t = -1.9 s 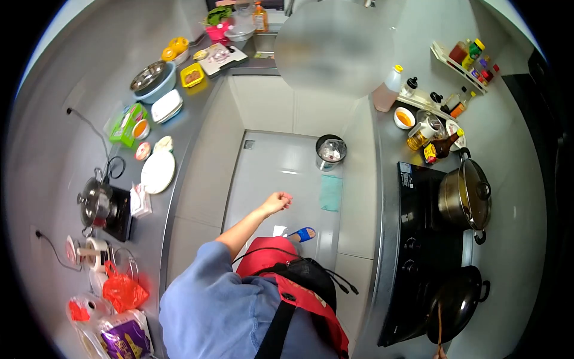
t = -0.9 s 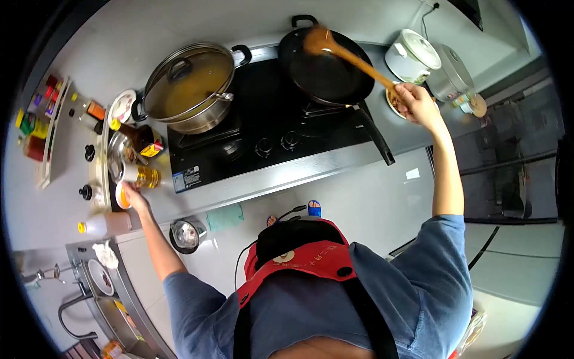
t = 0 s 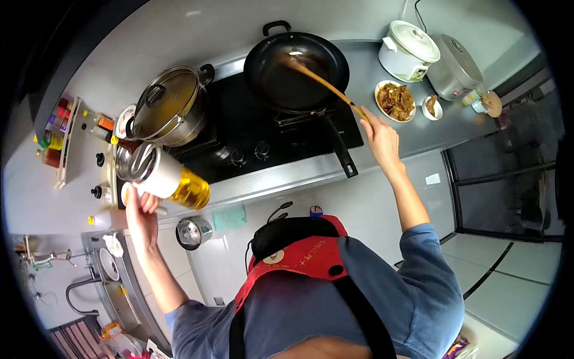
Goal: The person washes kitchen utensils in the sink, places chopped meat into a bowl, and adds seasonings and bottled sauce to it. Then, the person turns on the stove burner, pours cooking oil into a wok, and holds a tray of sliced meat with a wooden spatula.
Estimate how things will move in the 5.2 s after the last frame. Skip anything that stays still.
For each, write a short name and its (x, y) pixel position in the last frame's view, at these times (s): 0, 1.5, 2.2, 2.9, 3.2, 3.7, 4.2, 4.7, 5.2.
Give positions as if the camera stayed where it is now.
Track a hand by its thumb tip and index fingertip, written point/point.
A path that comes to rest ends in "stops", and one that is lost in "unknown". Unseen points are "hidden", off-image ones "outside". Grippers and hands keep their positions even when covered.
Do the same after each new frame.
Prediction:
wooden spatula: (325, 84) (430, 121) (439, 131) (454, 161) (440, 153) (434, 142) (422, 130) stops
glass oil dispenser with white top: (170, 180) (262, 77) (272, 46) (254, 57) (298, 53) (280, 44) (255, 57) (295, 51) (272, 44)
left hand: (129, 185)/(141, 191) (297, 52)/(274, 55) (298, 27)/(286, 27) (286, 39)/(275, 35) (331, 40)/(315, 36) (306, 31)/(296, 27) (287, 41)/(275, 37) (323, 38)/(311, 33) (298, 27)/(288, 23)
right hand: (365, 120)/(364, 112) (449, 183)/(454, 170) (454, 195)/(459, 184) (453, 221)/(459, 209) (448, 224)/(454, 214) (447, 211)/(452, 201) (443, 196)/(447, 184) stops

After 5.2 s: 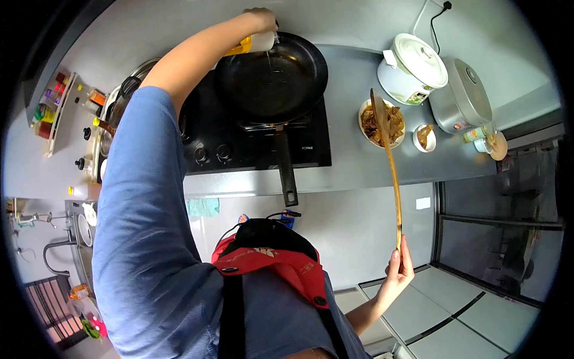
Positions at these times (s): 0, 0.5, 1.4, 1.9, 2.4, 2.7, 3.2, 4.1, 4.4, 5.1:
wooden spatula: (393, 169) (339, 142) (363, 141) (368, 142) (354, 148) (354, 159) (346, 245) (407, 188) (398, 195) (381, 182)
glass oil dispenser with white top: (249, 44) (235, 54) (236, 58) (230, 64) (181, 77) (112, 172) (111, 177) (113, 167) stops
black wok: (272, 78) (272, 78) (273, 80) (274, 79) (268, 79) (254, 83) (254, 83) (269, 81) (264, 87) (261, 90)
left hand: (276, 28)/(268, 22) (261, 36)/(251, 31) (256, 37)/(239, 39) (238, 30)/(225, 40) (138, 71)/(152, 81) (80, 179)/(90, 190) (97, 184)/(104, 182) (100, 194)/(99, 193) (108, 230)/(107, 227) (128, 263)/(125, 261)
right hand: (396, 251)/(403, 240) (311, 207)/(316, 203) (317, 190)/(326, 197) (324, 189)/(331, 194) (319, 188)/(322, 187) (320, 199)/(331, 192) (297, 259)/(316, 252) (365, 171)/(365, 169) (360, 184)/(359, 182) (345, 182)/(344, 178)

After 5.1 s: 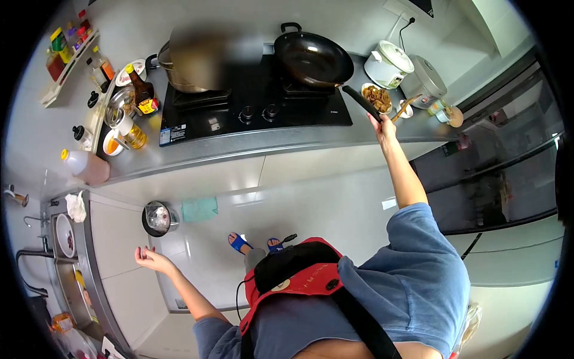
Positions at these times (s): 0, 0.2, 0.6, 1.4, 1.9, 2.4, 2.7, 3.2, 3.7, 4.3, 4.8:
wooden spatula: (403, 109) (403, 107) (404, 104) (393, 113) (394, 109) (402, 115) (429, 120) (430, 102) (422, 98) (392, 82) (250, 157)
black wok: (314, 60) (314, 60) (312, 59) (312, 59) (326, 57) (333, 53) (343, 52) (346, 50) (336, 55) (324, 57) (307, 59)
left hand: (144, 249)/(138, 249) (147, 261)/(142, 259) (157, 253)/(151, 251) (190, 231)/(185, 227) (179, 216)/(175, 211) (317, 113)/(316, 119) (350, 96)/(351, 103) (360, 83)/(360, 88) (353, 93)/(353, 101) (346, 95)/(353, 105) (295, 163)/(300, 160)
right hand: (382, 114)/(377, 116) (381, 111)/(377, 111) (380, 96)/(373, 97) (374, 117)/(368, 118) (367, 117)/(368, 119) (382, 130)/(374, 132) (411, 137)/(405, 139) (419, 121)/(411, 124) (415, 121)/(408, 125) (391, 123)/(392, 129) (315, 168)/(307, 168)

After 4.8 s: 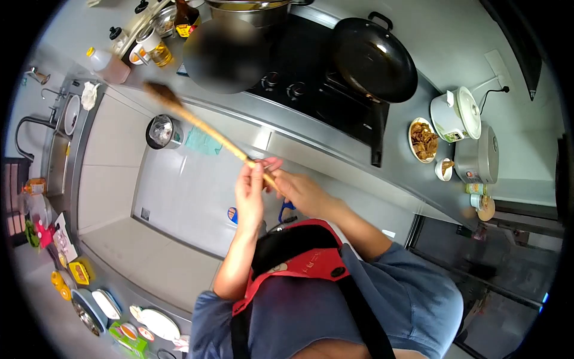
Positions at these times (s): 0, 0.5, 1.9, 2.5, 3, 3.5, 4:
wooden spatula: (213, 134) (128, 184) (203, 35) (99, 131) (96, 128) (123, 122) (150, 172)
yellow tray of sliced meat: (81, 272) (81, 272) (81, 272) (81, 272) (107, 235) (86, 209) (99, 147)
left hand: (256, 165)/(268, 163) (146, 192)/(154, 189) (152, 140)/(151, 137) (89, 246)/(85, 246) (92, 245)/(92, 242) (78, 215)/(80, 211) (89, 158)/(97, 148)
right hand: (277, 182)/(274, 175) (296, 91)/(299, 83) (251, 59)/(250, 50) (119, 133)/(120, 125) (110, 135)/(112, 126) (148, 134)/(150, 122) (183, 260)/(188, 248)

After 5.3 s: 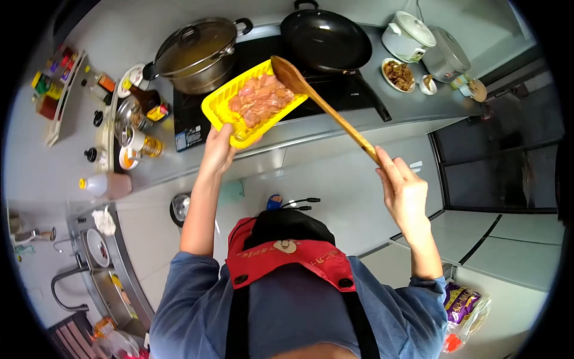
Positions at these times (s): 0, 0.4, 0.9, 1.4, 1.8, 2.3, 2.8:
wooden spatula: (330, 111) (344, 97) (345, 95) (329, 98) (349, 85) (326, 103) (319, 102)
yellow tray of sliced meat: (256, 101) (268, 70) (267, 64) (252, 69) (251, 78) (242, 87) (247, 85)
left hand: (233, 123)/(237, 109) (249, 82)/(247, 69) (252, 75)/(255, 64) (234, 81)/(234, 71) (215, 88)/(224, 83) (204, 85)/(216, 85) (208, 80)/(221, 81)
right hand: (384, 171)/(382, 148) (381, 157)/(384, 134) (381, 150)/(384, 129) (367, 152)/(369, 128) (406, 126)/(402, 105) (382, 136)/(374, 122) (374, 136)/(367, 121)

